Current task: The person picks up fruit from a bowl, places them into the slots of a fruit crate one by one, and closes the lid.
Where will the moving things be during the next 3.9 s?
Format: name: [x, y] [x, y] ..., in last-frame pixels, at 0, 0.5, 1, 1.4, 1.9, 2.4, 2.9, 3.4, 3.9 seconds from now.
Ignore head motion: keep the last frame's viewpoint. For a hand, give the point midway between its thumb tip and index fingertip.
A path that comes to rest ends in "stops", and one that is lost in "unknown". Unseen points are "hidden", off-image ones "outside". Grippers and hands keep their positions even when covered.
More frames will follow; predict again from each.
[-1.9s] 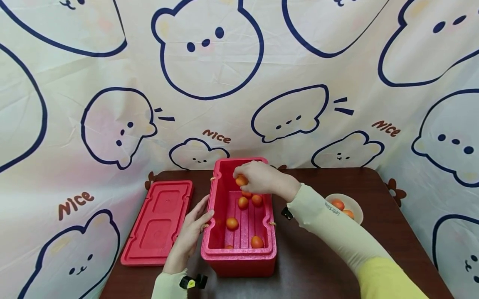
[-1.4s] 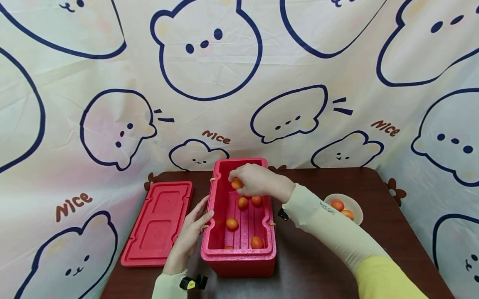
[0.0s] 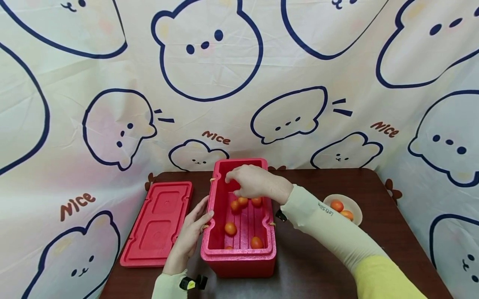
right hand: [225, 191] [235, 187] [271, 172] [314, 170] [330, 194] [329, 203] [327, 207] [324, 209] [324, 202]

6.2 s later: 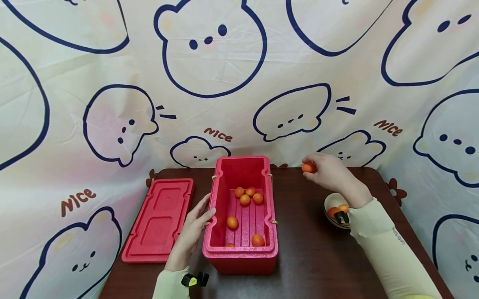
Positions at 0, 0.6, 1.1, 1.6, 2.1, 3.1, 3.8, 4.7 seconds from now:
small reddish-orange mandarin: [308, 168] [300, 165] [293, 165] [286, 164] [279, 165] [263, 169] [256, 171] [247, 175]
right hand: [299, 169] [289, 167] [282, 167] [275, 167] [269, 169] [254, 172] [246, 174] [238, 180]

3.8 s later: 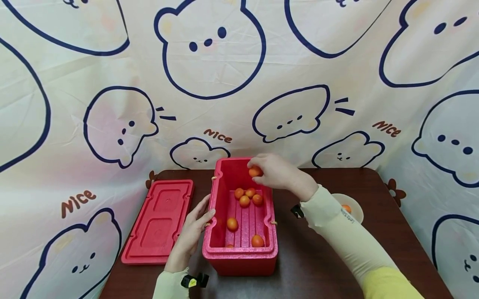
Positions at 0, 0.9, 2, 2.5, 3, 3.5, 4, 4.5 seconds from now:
small reddish-orange mandarin: [255, 172] [246, 174] [235, 180] [234, 182] [234, 183] [253, 217] stops
right hand: [245, 175] [238, 181] [228, 186] [227, 187] [227, 189] [228, 189] [233, 185] [270, 166]

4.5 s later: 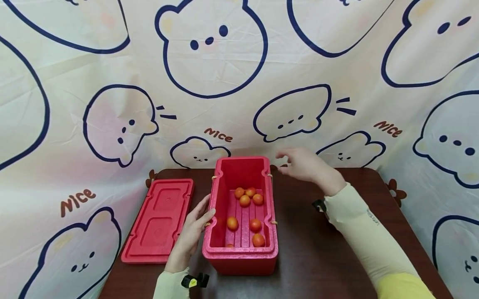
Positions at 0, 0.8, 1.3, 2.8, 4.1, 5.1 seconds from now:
small orange mandarin: [335, 212] [335, 212] [335, 212] [333, 212] [332, 203] [331, 195]
right hand: [271, 166] [319, 187] [324, 205] [327, 214] [323, 204] [322, 196]

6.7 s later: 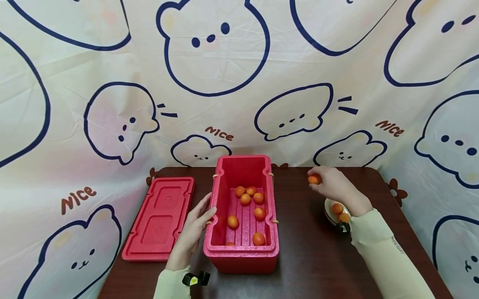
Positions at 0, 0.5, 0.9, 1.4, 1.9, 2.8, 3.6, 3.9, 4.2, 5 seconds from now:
small orange mandarin: [314, 179] [305, 175] [299, 173] [293, 171] [283, 170] [263, 172] [247, 178] [243, 180] [240, 182] [233, 201]
right hand: [305, 180] [295, 177] [289, 176] [282, 175] [272, 174] [252, 176] [238, 183] [234, 186] [231, 187] [226, 190]

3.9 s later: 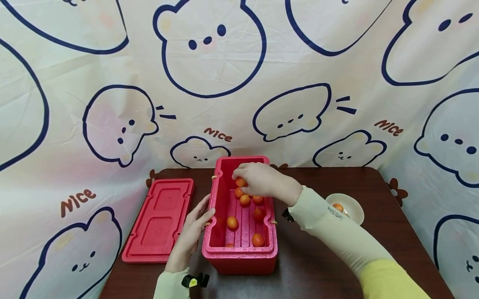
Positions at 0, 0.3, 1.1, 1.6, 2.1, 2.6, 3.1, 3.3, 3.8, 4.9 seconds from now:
small orange mandarin: [241, 181] [238, 183] [231, 202] stops
right hand: [232, 187] [229, 188] [224, 192] [234, 187] [297, 170] [328, 192] [328, 208] [327, 211] [327, 212] [326, 203]

